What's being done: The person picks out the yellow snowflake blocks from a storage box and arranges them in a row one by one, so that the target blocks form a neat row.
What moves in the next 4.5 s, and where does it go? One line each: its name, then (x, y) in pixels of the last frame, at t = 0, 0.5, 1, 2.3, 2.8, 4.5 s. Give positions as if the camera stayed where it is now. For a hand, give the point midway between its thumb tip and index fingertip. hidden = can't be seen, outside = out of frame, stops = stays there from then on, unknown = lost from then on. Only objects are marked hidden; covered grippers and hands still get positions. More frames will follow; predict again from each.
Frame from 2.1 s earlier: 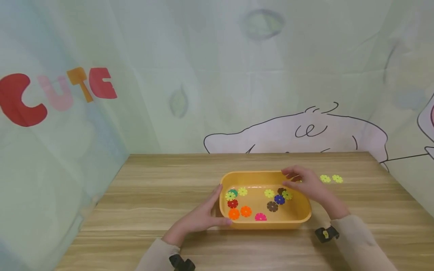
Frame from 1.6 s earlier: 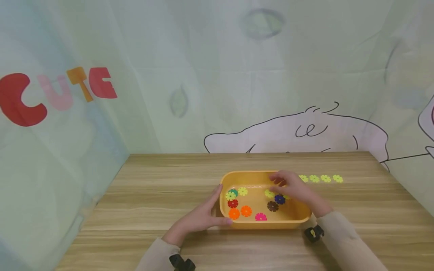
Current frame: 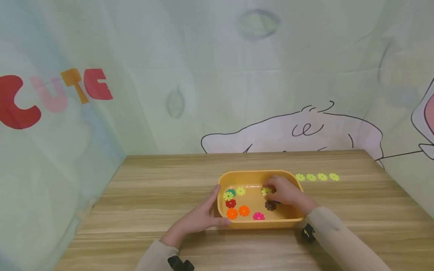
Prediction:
yellow snowflake block: (266, 192) (267, 193) (267, 186) (342, 166) (348, 170) (344, 176)
right hand: (255, 192) (254, 194) (257, 186) (331, 166) (338, 170) (337, 173)

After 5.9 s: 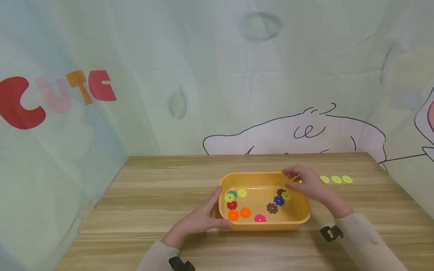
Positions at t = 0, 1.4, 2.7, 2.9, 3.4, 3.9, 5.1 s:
yellow snowflake block: (287, 196) hidden (273, 199) (272, 199) (272, 199) (271, 200) (294, 181)
right hand: (274, 178) (258, 194) (260, 198) (259, 198) (259, 199) (261, 201) (283, 182)

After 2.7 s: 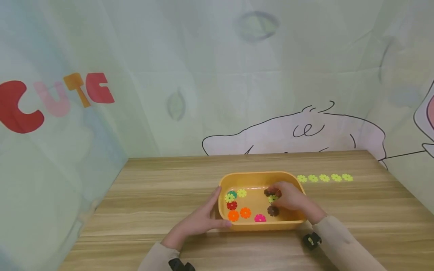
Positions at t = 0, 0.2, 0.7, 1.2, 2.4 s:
yellow snowflake block: (273, 198) (272, 198) (272, 198) (271, 200) (293, 180)
right hand: (260, 198) (259, 198) (258, 198) (261, 200) (282, 181)

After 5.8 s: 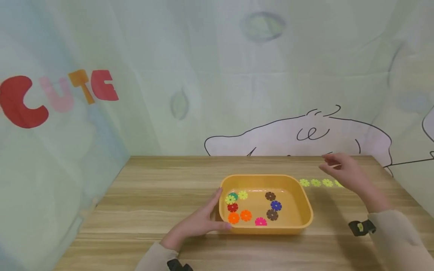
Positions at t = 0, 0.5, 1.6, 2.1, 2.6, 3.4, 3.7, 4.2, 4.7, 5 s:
yellow snowflake block: (231, 199) (231, 199) (231, 199) (231, 199) (229, 201) (231, 202) (231, 205) (235, 191) (275, 178) (306, 177)
right hand: (311, 161) (262, 181) (220, 197) (220, 198) (219, 200) (219, 203) (219, 206) (222, 191) (262, 179) (293, 177)

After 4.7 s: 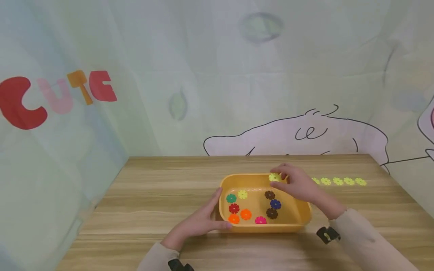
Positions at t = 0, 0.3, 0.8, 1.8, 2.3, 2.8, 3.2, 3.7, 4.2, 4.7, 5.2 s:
yellow snowflake block: (275, 178) (305, 176) (350, 172) hidden hidden (373, 182) stops
right hand: (261, 178) (292, 176) (337, 171) unknown

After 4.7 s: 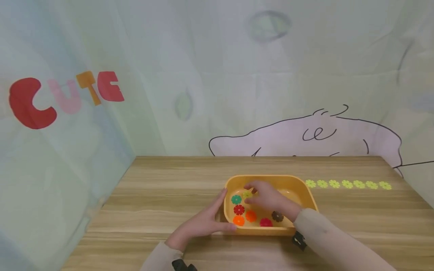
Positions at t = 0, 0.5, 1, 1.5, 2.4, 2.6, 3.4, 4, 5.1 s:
yellow snowflake block: (248, 195) (249, 196) (250, 198) (251, 199) (253, 201) (252, 203) (252, 203) (252, 203) hidden
right hand: (236, 194) (236, 196) (236, 198) (238, 201) (238, 203) stops

